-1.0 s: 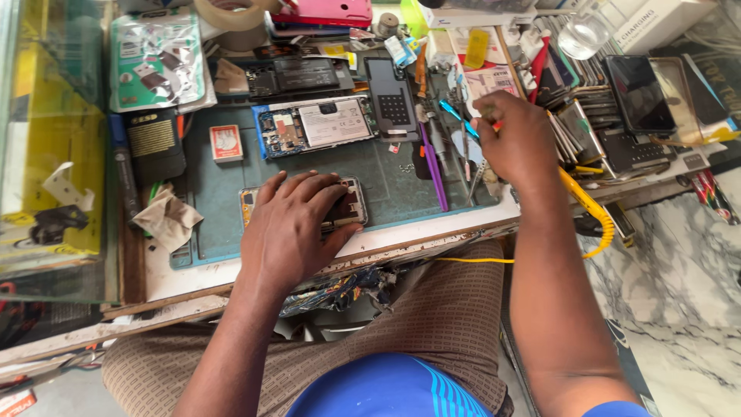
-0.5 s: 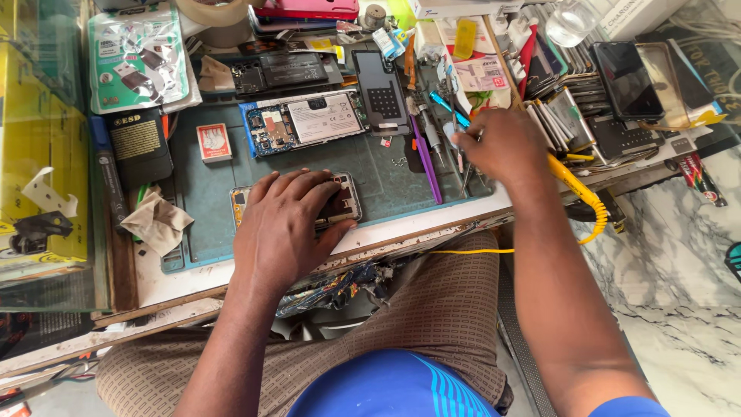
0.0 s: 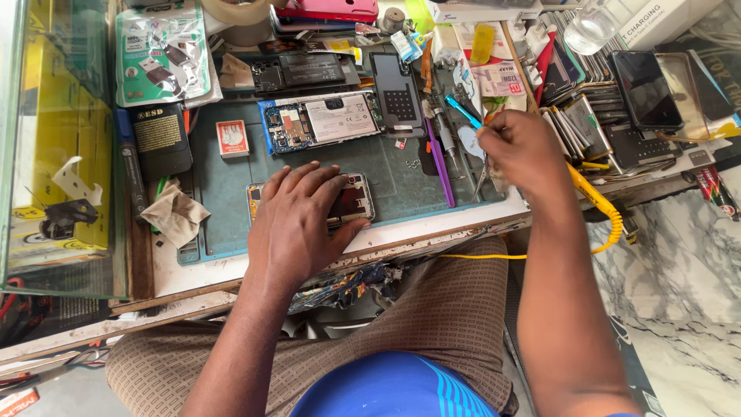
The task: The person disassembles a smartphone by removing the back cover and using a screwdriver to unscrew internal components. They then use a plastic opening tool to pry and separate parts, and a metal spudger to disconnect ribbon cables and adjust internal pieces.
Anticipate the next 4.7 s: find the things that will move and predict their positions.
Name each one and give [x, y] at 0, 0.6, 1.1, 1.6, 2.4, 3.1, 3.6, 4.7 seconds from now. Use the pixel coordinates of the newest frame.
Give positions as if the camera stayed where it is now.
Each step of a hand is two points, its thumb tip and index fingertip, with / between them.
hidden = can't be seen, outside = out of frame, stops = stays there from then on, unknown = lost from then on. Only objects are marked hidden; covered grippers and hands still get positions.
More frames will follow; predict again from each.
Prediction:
thin metal spudger: hidden [451, 187] [440, 187] [420, 214] [420, 158] [432, 166] [433, 159] [441, 174]
left hand: [361, 223]/[340, 178] [359, 216]/[343, 172] [355, 212]/[340, 166] [354, 214]/[341, 165] [357, 205]/[343, 159] stops
right hand: [477, 134]/[483, 140] [415, 195]/[418, 188] [402, 197]/[405, 190] [390, 212]/[390, 200] [400, 180]/[401, 172] [406, 183]/[410, 175] [408, 176]/[412, 170] [404, 193]/[417, 182]

